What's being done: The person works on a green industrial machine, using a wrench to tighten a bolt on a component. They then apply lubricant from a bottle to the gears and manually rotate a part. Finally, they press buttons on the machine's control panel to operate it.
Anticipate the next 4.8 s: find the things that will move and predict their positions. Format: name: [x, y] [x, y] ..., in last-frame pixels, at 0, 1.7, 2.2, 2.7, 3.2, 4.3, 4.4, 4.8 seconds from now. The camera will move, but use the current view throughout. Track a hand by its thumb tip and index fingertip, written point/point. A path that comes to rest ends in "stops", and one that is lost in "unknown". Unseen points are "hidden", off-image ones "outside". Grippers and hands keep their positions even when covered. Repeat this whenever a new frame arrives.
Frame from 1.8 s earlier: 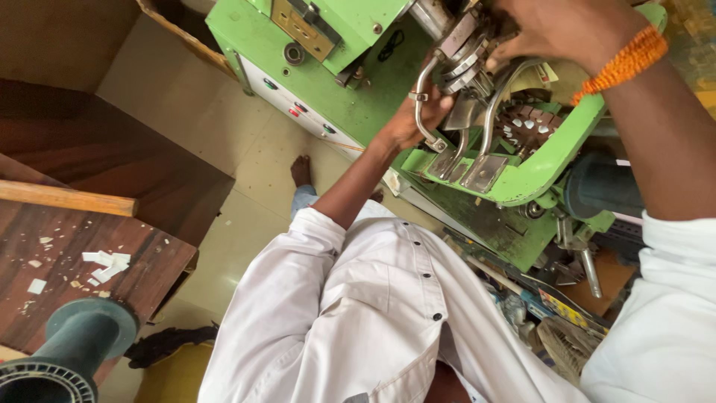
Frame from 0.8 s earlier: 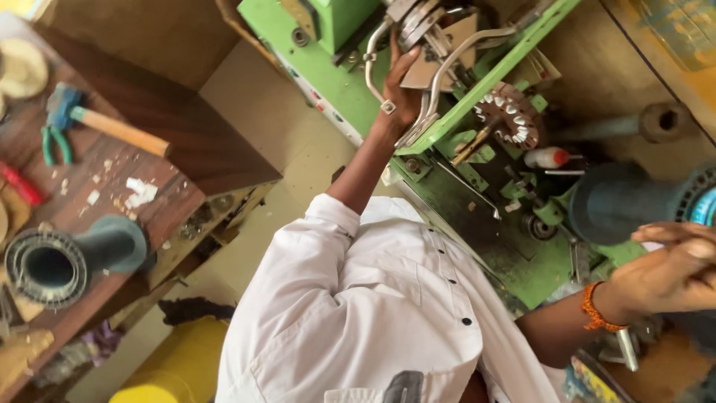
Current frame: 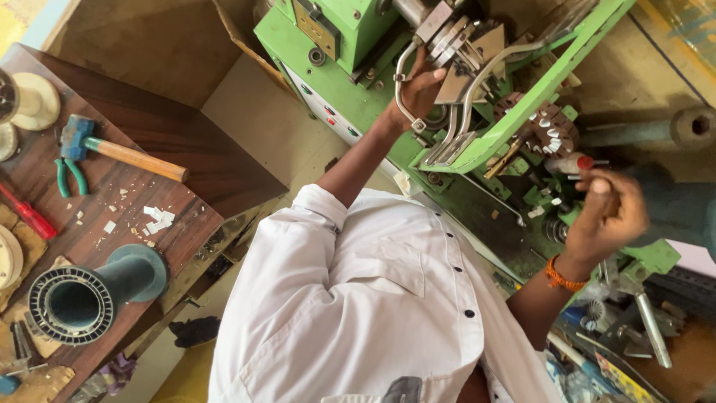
small white insulation paper piece: hidden hidden hidden hidden hidden [262, 195] [293, 188] [391, 202]
metal winding head with curved flyer arm: [432, 25] hidden hidden hidden hidden hidden hidden [408, 95]
left hand: [446, 69]/[445, 20] [252, 202]/[250, 196] [232, 263]/[227, 259] [305, 316]/[301, 316] [177, 247]/[150, 237] [262, 201]/[257, 194] [289, 195]/[288, 187] [383, 216]/[386, 193]

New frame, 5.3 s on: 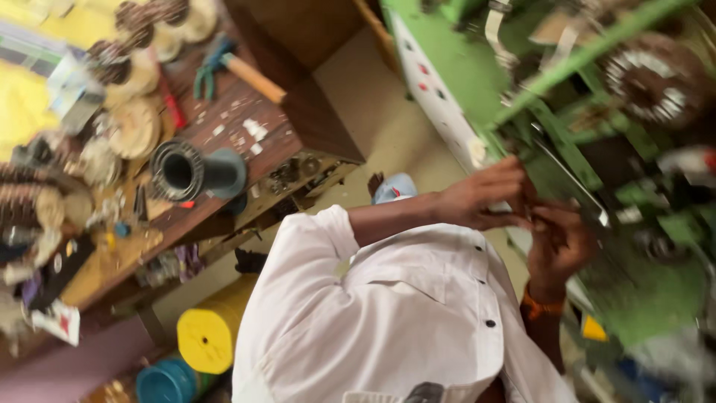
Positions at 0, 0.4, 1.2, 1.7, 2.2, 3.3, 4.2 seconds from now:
brown slotted stator with white inserts: [652, 81] [652, 81] [668, 95] [666, 92] [659, 94] [662, 99] [652, 102]
left hand: [524, 232]/[520, 220] [585, 225]/[563, 214] [631, 118]/[669, 64] [626, 107]/[658, 50] [622, 105]/[646, 52] [624, 114]/[642, 52] [487, 137]/[479, 128]
right hand: [541, 218]/[544, 212] [577, 219]/[579, 220] outside [704, 60]/[710, 61] [681, 61]/[691, 59] [693, 106]/[711, 91] [708, 140]/outside

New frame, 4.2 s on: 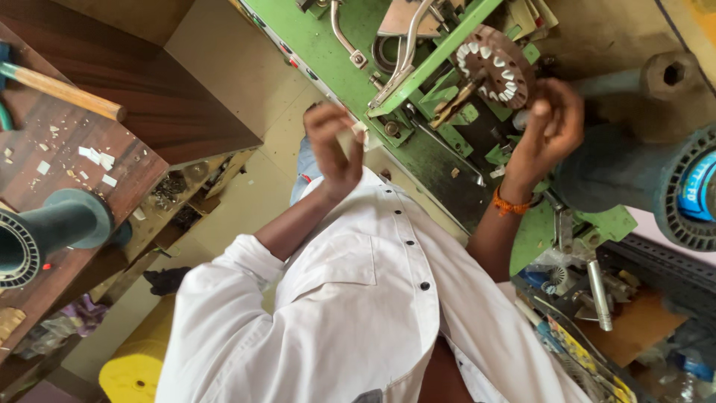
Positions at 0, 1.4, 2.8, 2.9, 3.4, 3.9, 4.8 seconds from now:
brown slotted stator with white inserts: [494, 67] [507, 51] [481, 34] [477, 33] [487, 36] [454, 34] [454, 34]
metal winding head with curved flyer arm: [337, 20] [337, 20] [337, 20] [337, 20] [337, 20] outside outside
long steel lever handle: [599, 296] [599, 296] [599, 296] [599, 296] [599, 296] [599, 296] [561, 293]
left hand: [359, 129]/[346, 124] [505, 51]/[510, 9] [514, 38]/outside [512, 38]/outside [484, 51]/[497, 38] outside [367, 35]/[383, 36]
right hand: [539, 102]/[545, 87] [534, 39]/[543, 22] [528, 23]/[549, 6] [527, 21]/[548, 5] [538, 30]/[551, 19] [586, 147]/[581, 132] [576, 315]/[548, 311]

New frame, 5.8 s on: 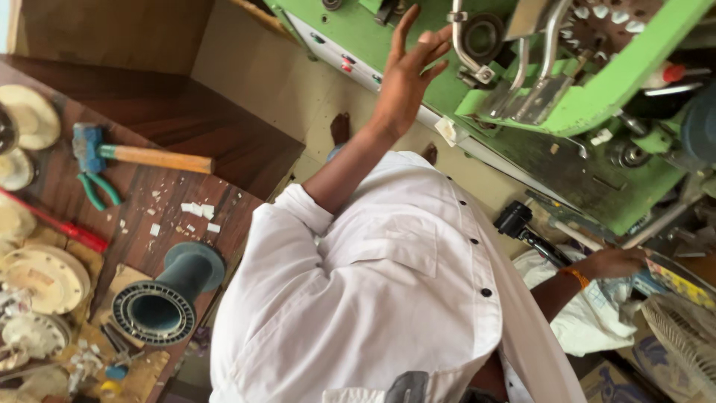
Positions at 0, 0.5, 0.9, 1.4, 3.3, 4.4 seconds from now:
metal winding head with curved flyer arm: [458, 18] [458, 18] [458, 18] [458, 18] outside outside
left hand: [427, 43]/[422, 15] [475, 95]/[473, 42] [462, 124]/[472, 110] [491, 196]/[525, 190] outside [471, 113]/[494, 88]
right hand: [676, 242]/[639, 246] [666, 246]/[629, 251] [663, 257]/[646, 255] [507, 127]/[513, 126] outside/[702, 24] [496, 112]/[493, 112]

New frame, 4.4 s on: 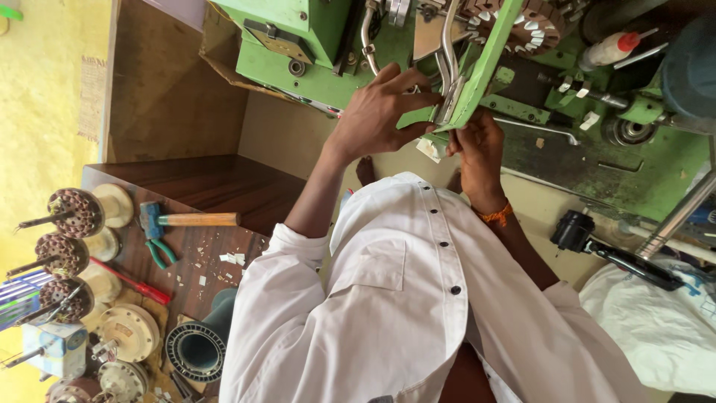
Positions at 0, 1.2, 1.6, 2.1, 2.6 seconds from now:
brown slotted stator with white inserts: [515, 22] [515, 22] [515, 22] [531, 6] [533, 8]
metal winding head with curved flyer arm: [373, 17] outside outside outside outside
left hand: [428, 128]/[440, 101] outside [401, 56]/[398, 42] [435, 108]/[455, 91] [452, 76]/[453, 53]
right hand: [462, 122]/[462, 122] [512, 58]/[525, 54] [577, 11]/[583, 12] outside outside

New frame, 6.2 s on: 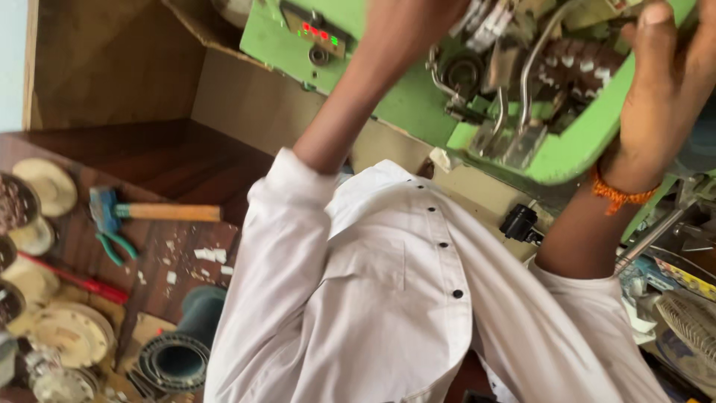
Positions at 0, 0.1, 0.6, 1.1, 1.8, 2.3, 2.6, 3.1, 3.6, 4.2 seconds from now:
brown slotted stator with white inserts: [582, 72] [582, 72] [582, 72] [582, 72] [582, 72] [572, 29] [566, 29] [566, 33] [569, 29] [572, 31]
metal winding head with curved flyer arm: hidden hidden [475, 25] [466, 20] [454, 13] outside outside stops
right hand: [653, 28]/outside [647, 50]/[689, 10] [617, 135]/[604, 125] [642, 141]/[630, 136] [676, 85]/[668, 80] outside [619, 7]/outside [629, 3]/outside outside [645, 3]/outside

